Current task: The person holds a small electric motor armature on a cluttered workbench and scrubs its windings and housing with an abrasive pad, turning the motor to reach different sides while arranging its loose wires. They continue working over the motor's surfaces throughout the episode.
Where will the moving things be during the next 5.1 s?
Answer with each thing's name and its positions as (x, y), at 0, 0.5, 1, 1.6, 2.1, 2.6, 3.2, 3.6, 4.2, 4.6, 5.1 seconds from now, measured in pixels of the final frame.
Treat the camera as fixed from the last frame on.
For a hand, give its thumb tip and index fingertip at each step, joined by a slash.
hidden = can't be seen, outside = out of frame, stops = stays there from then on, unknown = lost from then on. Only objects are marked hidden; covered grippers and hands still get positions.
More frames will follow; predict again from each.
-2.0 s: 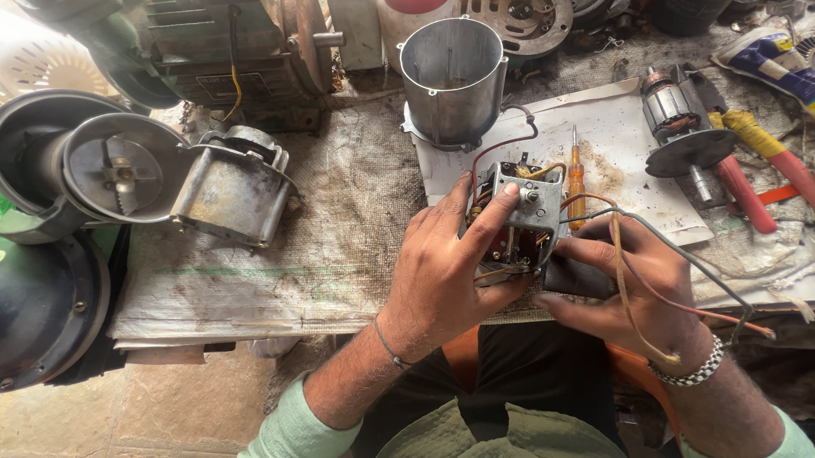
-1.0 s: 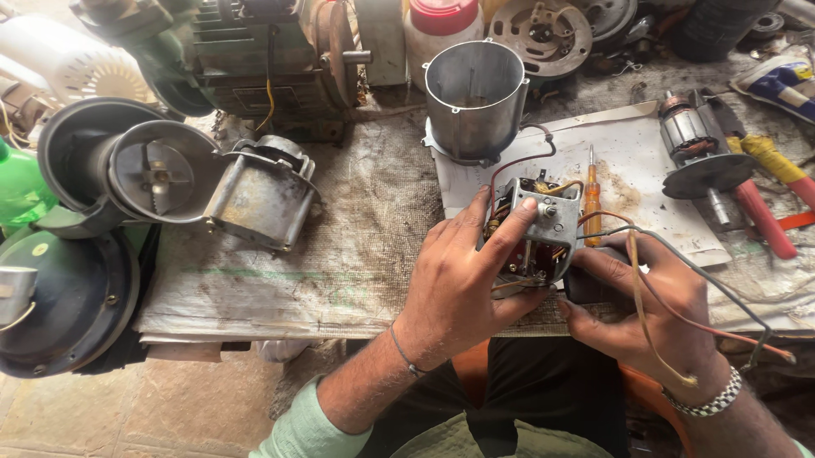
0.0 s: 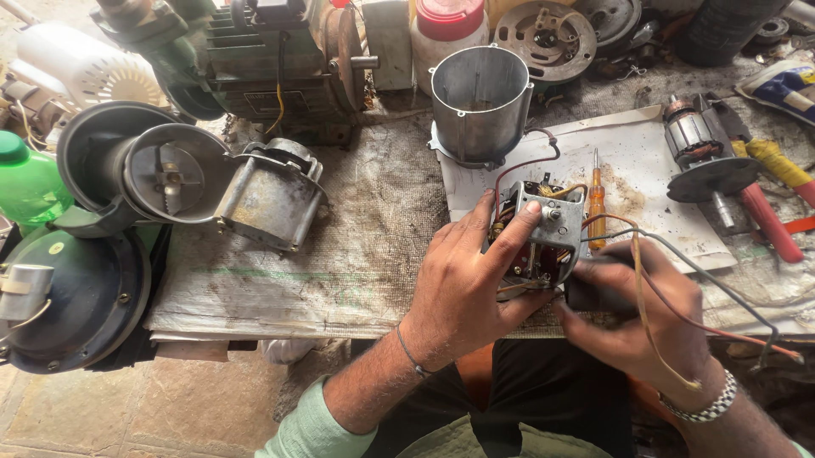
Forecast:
right hand: (563, 307)/(583, 263) (566, 316)/(580, 270) (566, 319)/(575, 275) (565, 323)/(575, 276) (566, 322)/(574, 275) (565, 324)/(573, 279) (574, 298)/(590, 258) (564, 325)/(574, 279) (577, 297)/(591, 257) (567, 327)/(576, 281) (570, 321)/(578, 277)

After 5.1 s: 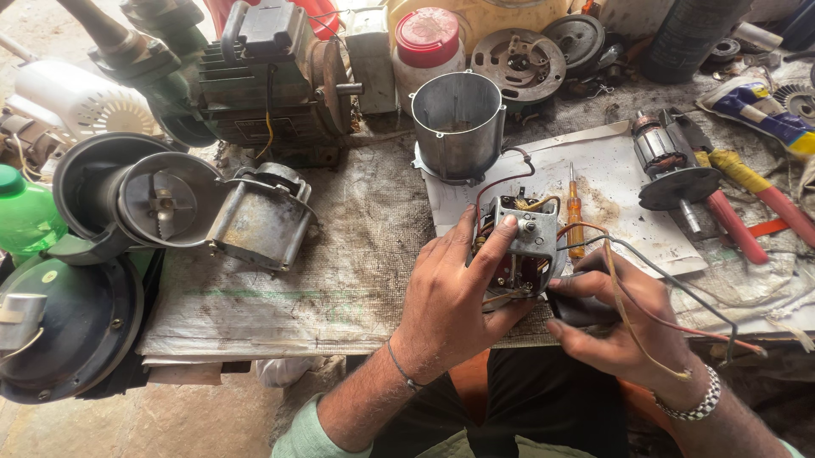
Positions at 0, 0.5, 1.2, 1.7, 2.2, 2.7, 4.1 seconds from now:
right hand: (551, 328)/(556, 285) (547, 333)/(554, 289) (550, 318)/(563, 274) (554, 314)/(567, 270) (555, 309)/(570, 267) (554, 310)/(568, 268) (548, 331)/(557, 283)

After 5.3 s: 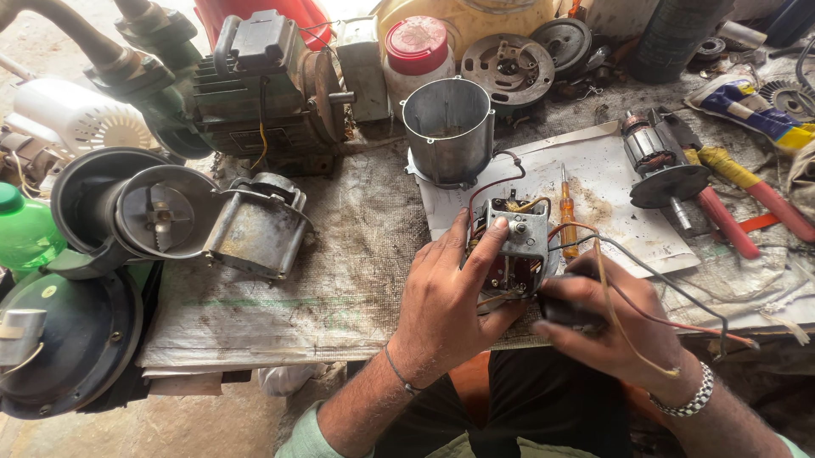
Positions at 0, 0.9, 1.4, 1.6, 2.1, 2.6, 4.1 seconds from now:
black abrasive pad: (572, 308) (573, 299) (571, 308) (577, 293) (578, 292) (577, 299) (572, 314)
right hand: (537, 333)/(545, 285) (538, 320)/(553, 277) (537, 336)/(544, 285) (547, 308)/(560, 264) (549, 304)/(564, 265) (544, 315)/(553, 275) (541, 339)/(545, 290)

